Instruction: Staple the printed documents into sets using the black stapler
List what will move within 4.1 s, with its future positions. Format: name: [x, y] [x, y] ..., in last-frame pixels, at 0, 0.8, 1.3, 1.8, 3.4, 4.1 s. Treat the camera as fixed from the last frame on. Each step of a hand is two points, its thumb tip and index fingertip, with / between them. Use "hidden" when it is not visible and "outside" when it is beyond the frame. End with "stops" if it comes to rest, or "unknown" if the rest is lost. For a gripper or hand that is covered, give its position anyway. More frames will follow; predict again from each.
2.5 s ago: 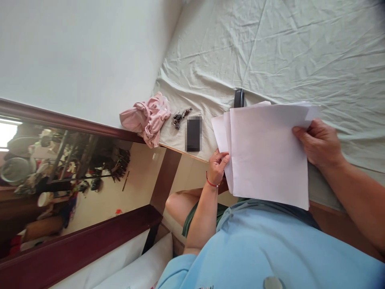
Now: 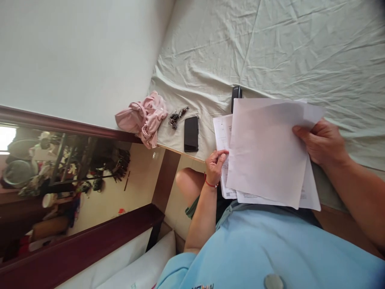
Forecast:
stack of white printed papers: [268, 153] [265, 153] [264, 151] [265, 146] [284, 159] [268, 147]
left hand: [225, 154]/[228, 153] [230, 155]/[231, 153] [231, 155]/[228, 155] [224, 152]/[220, 159] [227, 154]/[229, 148] [227, 153]/[221, 142]
right hand: [288, 131]/[292, 121] [287, 128]/[287, 120] [288, 128]/[290, 117] [294, 124]/[297, 125] [309, 117]/[311, 114] [296, 124]/[301, 112]

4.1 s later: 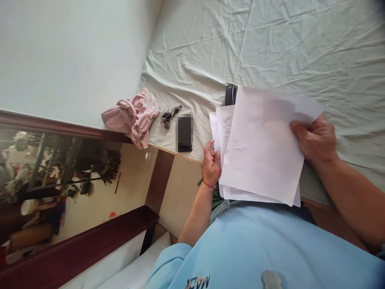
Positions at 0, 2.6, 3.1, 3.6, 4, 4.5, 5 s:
stack of white printed papers: [262, 146] [262, 157] [263, 157] [262, 155] [260, 157] stops
left hand: [221, 152]/[215, 142] [221, 150]/[218, 142] [226, 150]/[226, 148] [224, 151]/[220, 149] [218, 149]/[216, 151] stops
right hand: [289, 123]/[293, 111] [293, 121]/[303, 131] [292, 122]/[297, 127] [294, 120]/[299, 119] [285, 127]/[287, 125] [285, 127]/[284, 120] [282, 129]/[284, 123]

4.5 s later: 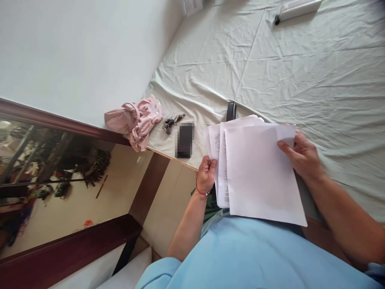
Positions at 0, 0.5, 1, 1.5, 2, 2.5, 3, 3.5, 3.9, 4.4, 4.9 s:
stack of white printed papers: [257, 170] [257, 170] [265, 162] [272, 168] [258, 167] [258, 171] [260, 170] [261, 170] [269, 170] [273, 170] [269, 167]
left hand: [215, 160]/[214, 165] [215, 160]/[214, 162] [217, 160]/[214, 161] [217, 160]/[214, 161] [217, 161]/[212, 163] [220, 162]/[210, 156] [221, 161]/[216, 153] [217, 159]/[221, 161] [224, 161]/[223, 160] [229, 168]/[224, 167] [226, 168]/[214, 151]
right hand: [278, 143]/[277, 137] [276, 145]/[278, 139] [298, 135]/[299, 131] [294, 135]/[298, 134] unknown

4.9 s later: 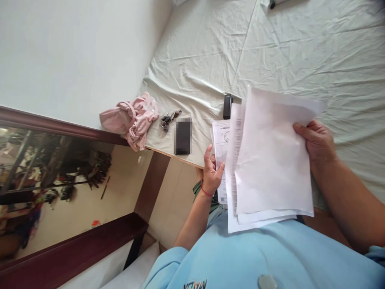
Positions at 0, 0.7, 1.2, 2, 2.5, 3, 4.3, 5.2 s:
stack of white printed papers: [268, 158] [261, 163] [261, 161] [260, 160] [260, 159] [260, 163] [256, 165] [253, 167]
left hand: [225, 162]/[212, 146] [217, 156]/[211, 145] [220, 156]/[223, 149] [223, 154]/[224, 155] [221, 153]/[223, 154] [218, 153]/[224, 154] [220, 152]/[222, 159] [223, 156]/[222, 163]
right hand: [291, 126]/[293, 118] [282, 132]/[282, 125] [283, 130]/[284, 123] [282, 129]/[286, 126] [284, 130]/[288, 128] [281, 133]/[284, 128] [282, 133]/[287, 133] [281, 133]/[286, 114]

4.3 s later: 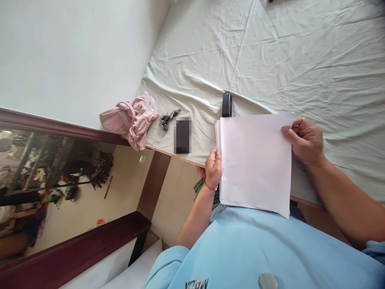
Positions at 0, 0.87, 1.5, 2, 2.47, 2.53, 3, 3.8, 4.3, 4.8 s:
stack of white printed papers: [255, 163] [253, 165] [251, 169] [250, 169] [252, 170] stops
left hand: [219, 151]/[222, 157] [223, 154]/[221, 161] [220, 157]/[221, 161] [222, 151]/[223, 149] [222, 147]/[224, 152] [222, 148]/[223, 154] stops
right hand: [281, 130]/[286, 130] [281, 130]/[285, 111] [260, 127]/[248, 112] [235, 125]/[228, 126] [236, 126]/[228, 122] [237, 127]/[229, 123] [235, 127]/[233, 129] [234, 130]/[227, 123] [236, 129]/[233, 127] [235, 131]/[227, 126]

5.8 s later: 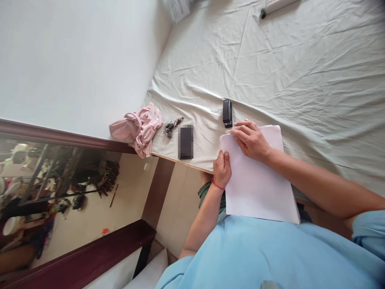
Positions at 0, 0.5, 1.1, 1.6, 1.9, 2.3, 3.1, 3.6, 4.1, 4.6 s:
stack of white printed papers: [257, 173] [257, 174] [258, 175] [255, 162] [254, 158] [254, 158] [254, 159] [252, 169] [244, 165] [244, 157]
left hand: [227, 152]/[228, 158] [227, 153]/[229, 157] [227, 152]/[230, 156] [227, 142]/[227, 150] [226, 144]/[224, 154] [226, 144]/[226, 152] [227, 145]/[229, 152] [228, 152]/[222, 163] [218, 154]/[216, 164] [225, 164]/[224, 162]
right hand: [235, 136]/[229, 135] [237, 131]/[232, 132] [233, 130]/[236, 137] [237, 122]/[238, 127] [237, 118]/[237, 122] [239, 117]/[239, 123] [238, 124]/[222, 118] [248, 111]/[242, 112] [253, 118]/[250, 124] [253, 122]/[252, 123]

